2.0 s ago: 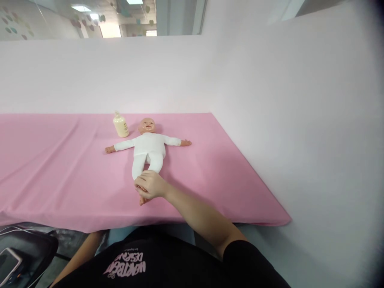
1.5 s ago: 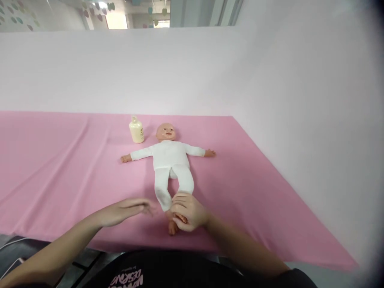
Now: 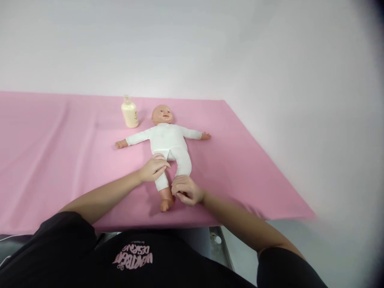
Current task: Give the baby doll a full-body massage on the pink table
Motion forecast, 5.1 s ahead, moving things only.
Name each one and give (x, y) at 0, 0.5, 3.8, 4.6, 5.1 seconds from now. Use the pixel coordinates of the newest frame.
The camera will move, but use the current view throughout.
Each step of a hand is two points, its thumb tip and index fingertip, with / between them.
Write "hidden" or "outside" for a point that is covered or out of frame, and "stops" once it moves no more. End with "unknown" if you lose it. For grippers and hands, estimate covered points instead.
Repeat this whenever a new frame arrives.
left hand: (166, 167)/(170, 171) (159, 122)/(156, 118) unknown

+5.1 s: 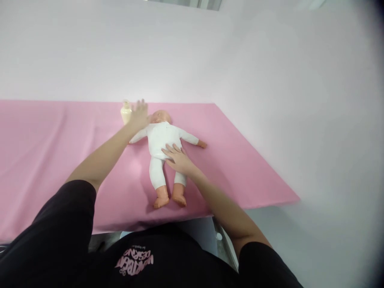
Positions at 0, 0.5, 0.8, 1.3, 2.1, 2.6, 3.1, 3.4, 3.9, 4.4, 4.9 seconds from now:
left hand: (151, 114)/(148, 105) (166, 140)/(168, 130) (166, 140)/(168, 130) (162, 135)/(161, 125) (159, 132)/(158, 126) (152, 130)/(150, 131) (156, 132)/(156, 127) (156, 132)/(157, 127) (166, 137)/(164, 126) (173, 151)/(176, 153) (167, 139)/(172, 149)
right hand: (167, 159)/(161, 149) (167, 143)/(162, 133) (163, 136)/(160, 127) (168, 139)/(175, 131) (171, 135)/(174, 127) (183, 131)/(184, 131) (157, 147)/(153, 138) (159, 143)/(162, 154) (170, 130)/(167, 129) (164, 136)/(157, 132) (165, 137)/(160, 132)

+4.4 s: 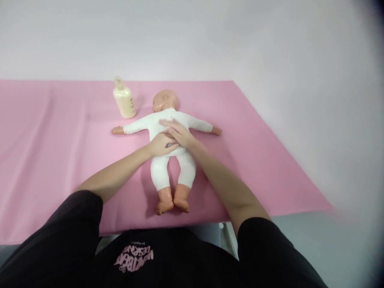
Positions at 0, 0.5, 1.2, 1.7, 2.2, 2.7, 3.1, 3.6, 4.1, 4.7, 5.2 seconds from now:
left hand: (178, 145)/(181, 146) (171, 131)/(176, 141) (160, 121)/(157, 112) (153, 120)/(151, 119) (154, 120)/(152, 119) (154, 121)/(152, 119) (165, 128)/(163, 116) (162, 126)/(162, 114) (156, 122)/(152, 119) (166, 127)/(168, 118) (175, 148)/(173, 141)
right hand: (167, 126)/(158, 120) (168, 127)/(162, 119) (181, 121)/(182, 113) (178, 122)/(180, 113) (156, 156)/(150, 137) (181, 154)/(173, 125) (164, 142)/(165, 121) (180, 122)/(183, 113) (192, 119)/(191, 117) (169, 133)/(168, 119) (179, 142)/(181, 149)

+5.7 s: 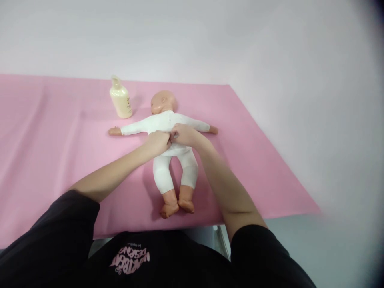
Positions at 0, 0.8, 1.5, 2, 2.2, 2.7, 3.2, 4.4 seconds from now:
left hand: (168, 141)/(169, 142) (167, 133)/(168, 128) (167, 133)/(166, 118) (173, 149)/(171, 142) (169, 153)/(170, 145) (163, 155)/(168, 148) (167, 146)/(168, 142) (165, 129)/(165, 122)
right hand: (173, 137)/(172, 141) (170, 126)/(165, 126) (171, 128)/(167, 117) (175, 145)/(172, 148) (178, 148)/(175, 149) (181, 145)/(173, 147) unknown

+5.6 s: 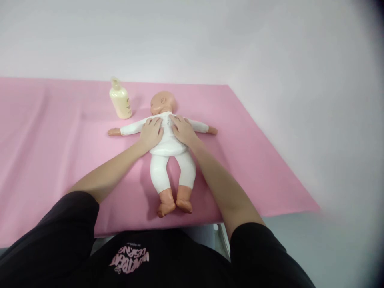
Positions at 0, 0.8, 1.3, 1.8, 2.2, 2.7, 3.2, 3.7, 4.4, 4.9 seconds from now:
right hand: (174, 125)/(170, 115) (175, 147)/(174, 139) (186, 141)/(179, 141) (182, 132)/(176, 130) (182, 129)/(176, 129) (182, 126)/(175, 122) (177, 141)/(172, 140) (174, 140)/(167, 138) (173, 133)/(169, 135) (173, 132)/(167, 128)

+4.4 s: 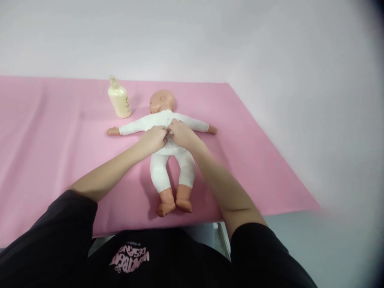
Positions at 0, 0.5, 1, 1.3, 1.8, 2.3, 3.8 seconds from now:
left hand: (166, 138)/(166, 137) (167, 135)/(167, 132) (167, 133)/(166, 128) (167, 133)/(167, 127) (166, 131)/(166, 123) (166, 131)/(167, 122) (162, 127)/(160, 115)
right hand: (173, 132)/(168, 134) (172, 131)/(166, 127) (171, 129)/(166, 127) (171, 129)/(166, 126) (169, 127)/(165, 120) (169, 127)/(165, 120) (175, 122)/(176, 114)

